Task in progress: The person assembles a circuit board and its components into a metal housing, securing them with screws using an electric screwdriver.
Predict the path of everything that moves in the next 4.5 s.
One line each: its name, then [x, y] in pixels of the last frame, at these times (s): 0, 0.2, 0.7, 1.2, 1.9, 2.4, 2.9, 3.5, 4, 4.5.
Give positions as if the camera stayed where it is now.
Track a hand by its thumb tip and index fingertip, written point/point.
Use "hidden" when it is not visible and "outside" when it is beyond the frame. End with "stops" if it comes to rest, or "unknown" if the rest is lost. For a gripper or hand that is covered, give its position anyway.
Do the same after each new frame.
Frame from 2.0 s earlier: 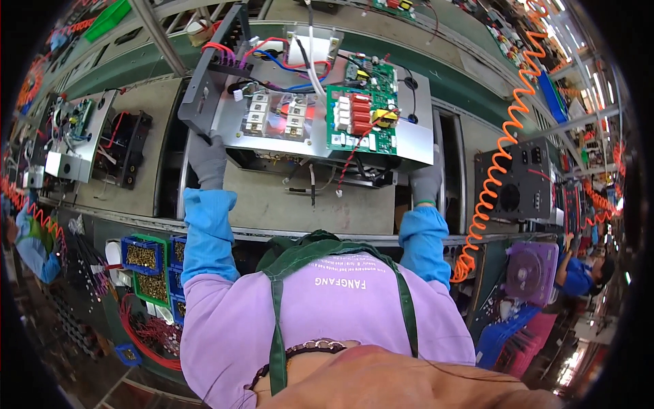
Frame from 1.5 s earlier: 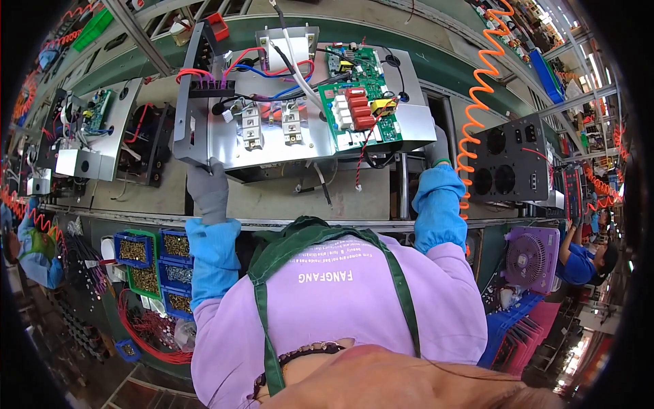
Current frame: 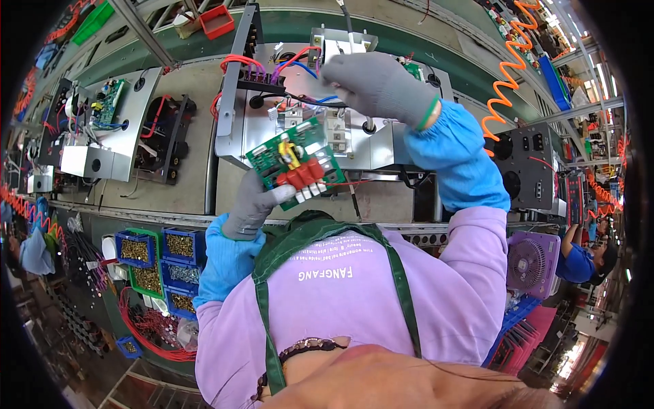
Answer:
green circuit board with red capacitors: [296, 164] [286, 159] [287, 159] [287, 158] [273, 152] [284, 150] [277, 159] [290, 153] [282, 148] [289, 131]
long white-sleeved cable with ring terminal: [349, 36] [349, 45] [355, 42] [378, 48] [359, 66] [360, 59] [386, 53] [387, 49] [386, 55] [365, 60]
short white-sleeved cable with black end: hidden [340, 58] [342, 59] [354, 58] [357, 86] [352, 64] [372, 113] [376, 117] [372, 105] [367, 87]
blue and black wire bundle: [319, 100] [315, 99] [316, 94] [319, 98] [335, 99] [332, 100] [341, 98] [340, 102] [345, 111] [356, 108]
left hand: [292, 193]/[292, 157] [282, 188]/[283, 154] [283, 182]/[280, 152] [286, 181]/[282, 152] [292, 178]/[271, 150] [291, 180]/[284, 149] [287, 184]/[278, 162] [298, 180]/[292, 159] [296, 174]/[287, 154] [308, 156]/[280, 134]
right hand: [343, 91]/[327, 81] [354, 102]/[342, 94] [342, 90]/[336, 86] [347, 101]/[337, 93] [322, 194]/[315, 184] [368, 101]/[348, 89] [392, 95]/[378, 89] [363, 98]/[381, 91] [392, 115]/[381, 106] [321, 150]/[329, 139]

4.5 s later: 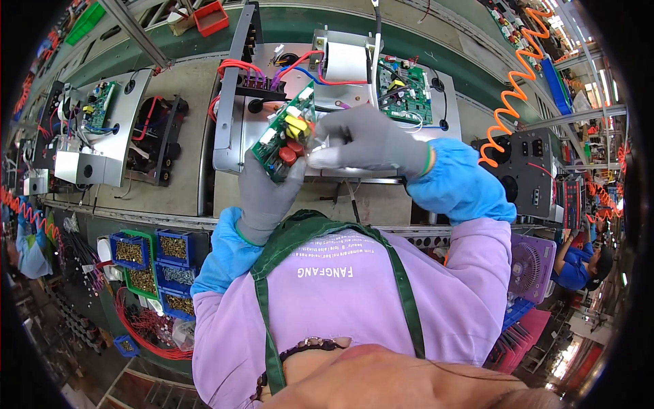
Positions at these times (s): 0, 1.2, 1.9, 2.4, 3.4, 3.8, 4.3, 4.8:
green circuit board with red capacitors: [285, 133] [287, 144] [301, 135] [299, 133] [303, 120] stops
long white-sleeved cable with ring terminal: [375, 63] [375, 63] [375, 63] [375, 63] [375, 63] [384, 93] [378, 58] [401, 58]
short white-sleeved cable with black end: [370, 87] [370, 87] [370, 87] [370, 87] [370, 87] [370, 87] [374, 108] [377, 122]
blue and black wire bundle: [329, 108] [329, 108] [329, 108] [359, 113] [345, 121] [355, 114] stops
left hand: [304, 163]/[275, 140] [289, 165]/[263, 139] [302, 146]/[282, 119] [295, 140]/[279, 115] [302, 120]/[280, 99] [294, 123]/[277, 107] stops
right hand: [318, 158]/[326, 146] [335, 74]/[335, 59] [386, 56]/[381, 47] [380, 97]/[377, 89] [352, 101]/[352, 95] [384, 72]/[380, 68] [356, 125]/[346, 113] [382, 96]/[377, 90]

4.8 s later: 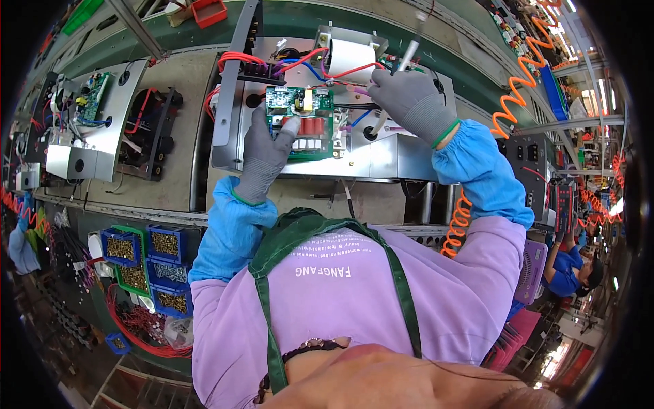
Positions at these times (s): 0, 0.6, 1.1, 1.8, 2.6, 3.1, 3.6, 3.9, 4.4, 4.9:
long white-sleeved cable with ring terminal: [406, 59] [380, 73] [380, 73] [380, 73] [380, 73] [380, 73] [380, 73] [380, 73] [380, 73] [406, 64]
short white-sleeved cable with black end: [378, 123] [373, 102] stops
blue and black wire bundle: [358, 112] [358, 112] [358, 112] [363, 117] [388, 89] [385, 77] [389, 85] [387, 77] [392, 68] [379, 82]
right hand: [384, 97]/[379, 90] [379, 95]/[365, 87] [398, 68]/[383, 62] [387, 102]/[379, 96] [388, 105]/[386, 97] [378, 82]/[378, 78] [374, 102]/[387, 82] [378, 91]/[382, 92] [409, 77]/[413, 70] [385, 117]/[386, 114]

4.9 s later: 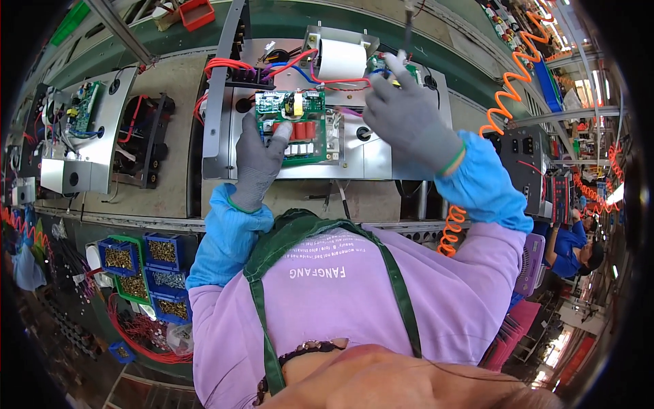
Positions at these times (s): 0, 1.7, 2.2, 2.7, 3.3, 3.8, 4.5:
green circuit board with red capacitors: [291, 127] [292, 125] [295, 127] [298, 125] [300, 127] [308, 123] [316, 121]
long white-sleeved cable with ring terminal: [400, 61] [428, 96] stops
left hand: [287, 123]/[266, 107] [291, 120]/[268, 104] [282, 121]/[274, 108] [273, 120]/[278, 111] [289, 129]/[283, 110] [270, 136]/[259, 115] [289, 118]/[282, 109]
right hand: [380, 115]/[381, 112] [333, 128]/[331, 101] [344, 122]/[332, 107] [338, 115]/[332, 103] [332, 157]/[304, 117] [335, 154]/[323, 106] [337, 155]/[326, 98]

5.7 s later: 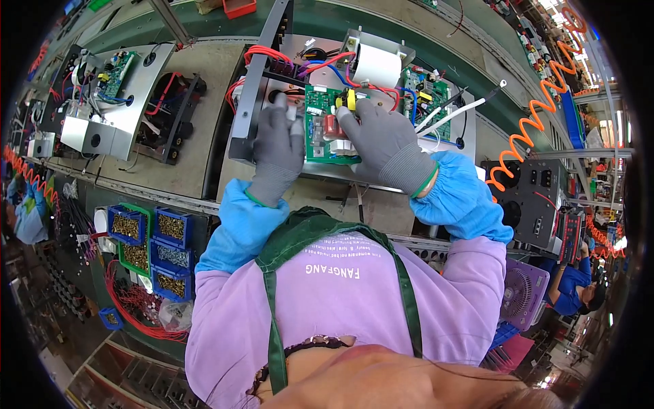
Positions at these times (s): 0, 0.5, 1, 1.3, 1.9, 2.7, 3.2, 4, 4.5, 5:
green circuit board with red capacitors: [335, 125] [341, 140] [345, 145] [336, 131] [342, 118] [342, 130] stops
long white-sleeved cable with ring terminal: [452, 116] [452, 116] [452, 116] [452, 116] [452, 116] [427, 127] hidden hidden hidden [465, 111]
left hand: [294, 127]/[286, 97] [330, 134]/[328, 111] [331, 121]/[320, 94] [309, 111]/[302, 93] [343, 158]/[349, 129] [340, 168]/[345, 137] [238, 209]/[233, 201] [150, 301]/[151, 306] [125, 313]/[130, 313] [95, 320]/[97, 317]
right hand: [361, 160]/[344, 114] [329, 124]/[332, 104] [335, 116]/[328, 98] [325, 96]/[323, 78] [369, 125]/[363, 110] [453, 105]/[460, 99] [454, 82]/[458, 72] [466, 109]/[466, 105] [451, 113]/[455, 111] [436, 109]/[443, 97]

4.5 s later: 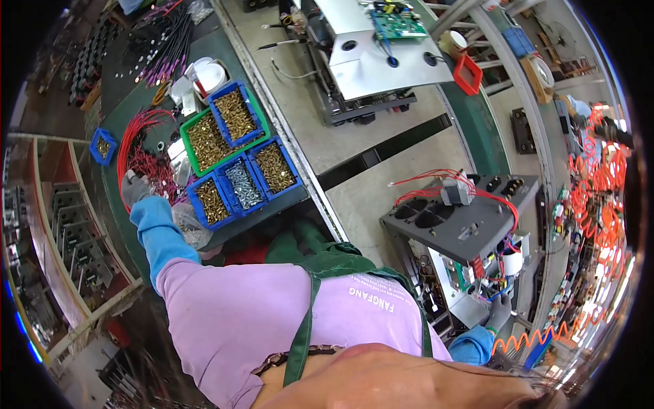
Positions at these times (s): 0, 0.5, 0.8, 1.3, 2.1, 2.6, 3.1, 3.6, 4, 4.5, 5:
black ring sensor with red lead: hidden [129, 163] [484, 193] [528, 286] [533, 284] [511, 271] [502, 285] [490, 300] [490, 300] hidden hidden
long white-sleeved cable with ring terminal: hidden [508, 303] [506, 302] [502, 300] [502, 300] [502, 300] [499, 286] [496, 306] [496, 306] hidden hidden
short white-sleeved cable with black end: [508, 303] [508, 303] [508, 303] [508, 303] [511, 282] [496, 284] [499, 289] [501, 295] [503, 300] hidden hidden
left hand: [130, 169]/[133, 172] [115, 167]/[117, 163] [481, 213]/[469, 178] [528, 302]/[540, 292] [509, 284]/[509, 281] [512, 283]/[510, 277] [490, 290]/[492, 277] [493, 224]/[507, 208] [492, 222]/[503, 208] [448, 199]/[449, 179] [206, 101]/[198, 97]
right hand: [498, 294]/[499, 293] [499, 290]/[507, 286] [515, 297]/[539, 283] [543, 284]/[541, 277] [531, 295]/[539, 290] [544, 297]/[546, 288] [488, 316]/[494, 309] [502, 215]/[501, 197] [515, 213]/[514, 206] [531, 215]/[537, 203] [485, 252]/[488, 237]

